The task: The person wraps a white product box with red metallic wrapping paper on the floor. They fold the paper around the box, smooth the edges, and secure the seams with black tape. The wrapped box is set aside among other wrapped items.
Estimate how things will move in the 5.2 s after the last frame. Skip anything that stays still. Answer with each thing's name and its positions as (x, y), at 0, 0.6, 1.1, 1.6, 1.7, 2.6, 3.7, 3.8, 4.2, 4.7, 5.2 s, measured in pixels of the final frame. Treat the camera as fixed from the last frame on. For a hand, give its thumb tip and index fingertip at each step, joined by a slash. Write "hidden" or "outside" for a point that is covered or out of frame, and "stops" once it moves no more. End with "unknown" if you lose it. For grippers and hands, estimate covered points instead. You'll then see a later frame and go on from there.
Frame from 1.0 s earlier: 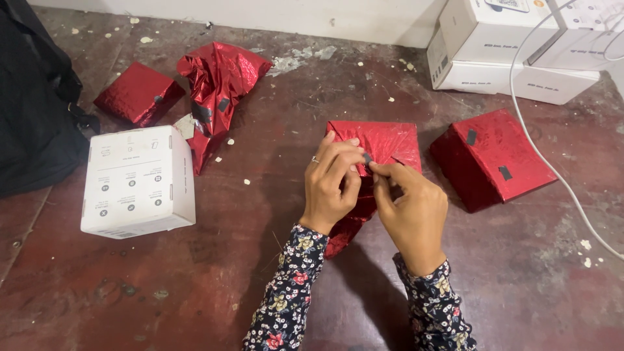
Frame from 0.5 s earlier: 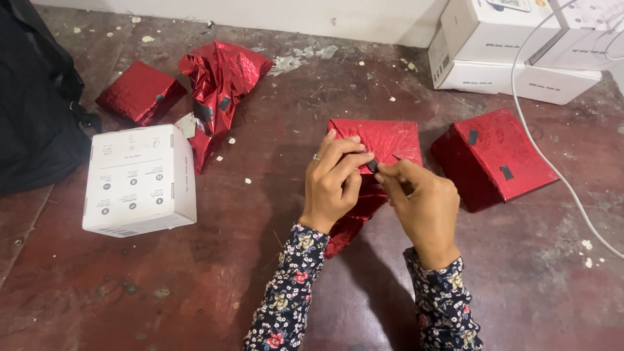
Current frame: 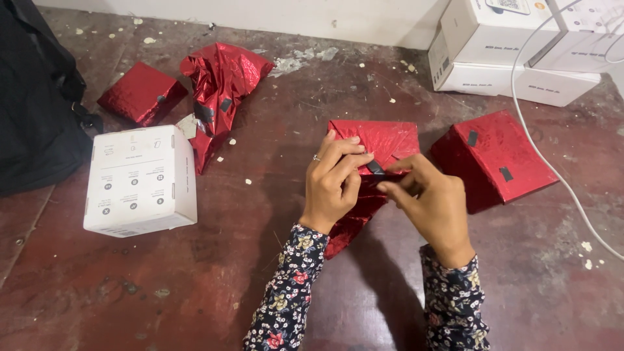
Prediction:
box in red metallic wrapping paper: (373, 156) (374, 155) (375, 154) (347, 126) (348, 126) (344, 126) (320, 107) (316, 104) (355, 110) (421, 109) (406, 144)
left hand: (353, 164)/(368, 157) (353, 161)/(368, 153) (363, 190)/(330, 117) (313, 139)/(301, 120) (301, 136)/(305, 124) (305, 139)/(266, 127) (268, 139)/(281, 127) (265, 144)/(277, 129) (295, 152)/(322, 135) (344, 145)/(283, 134) (376, 175)/(343, 112)
right hand: (382, 182)/(394, 169) (372, 174)/(378, 176) (384, 173)/(391, 172) (456, 145)/(457, 134) (459, 146)/(465, 127) (399, 174)/(439, 124) (468, 147)/(475, 137) (432, 157)/(463, 129) (355, 174)/(365, 146) (422, 164)/(440, 126) (411, 194)/(423, 151)

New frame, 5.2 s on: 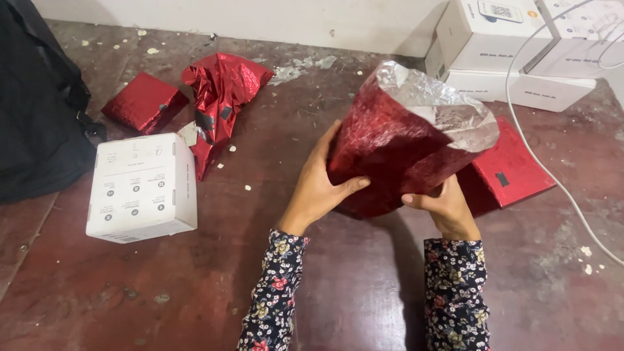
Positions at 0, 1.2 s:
box in red metallic wrapping paper: (400, 151) (350, 178)
left hand: (370, 181)/(338, 121) (345, 198)/(347, 133)
right hand: (406, 201)/(418, 158) (439, 183)/(488, 119)

